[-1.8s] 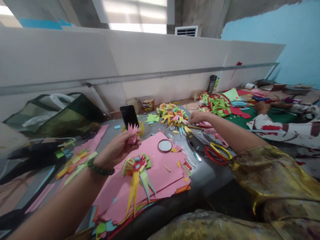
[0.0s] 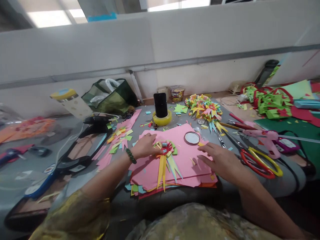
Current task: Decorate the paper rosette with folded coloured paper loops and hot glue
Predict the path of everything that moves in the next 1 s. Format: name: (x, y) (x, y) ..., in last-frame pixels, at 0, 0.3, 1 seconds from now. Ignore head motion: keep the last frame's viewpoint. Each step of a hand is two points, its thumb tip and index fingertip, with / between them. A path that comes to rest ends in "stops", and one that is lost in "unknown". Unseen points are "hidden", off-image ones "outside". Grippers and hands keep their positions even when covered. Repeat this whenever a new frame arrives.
multicoloured paper rosette with ribbon tails: (166, 151) (167, 151) (173, 121)
left hand: (163, 151)/(157, 141) (163, 151)/(158, 144) (155, 120)/(158, 128)
right hand: (200, 154)/(196, 152) (192, 155)/(189, 151) (175, 126)/(176, 119)

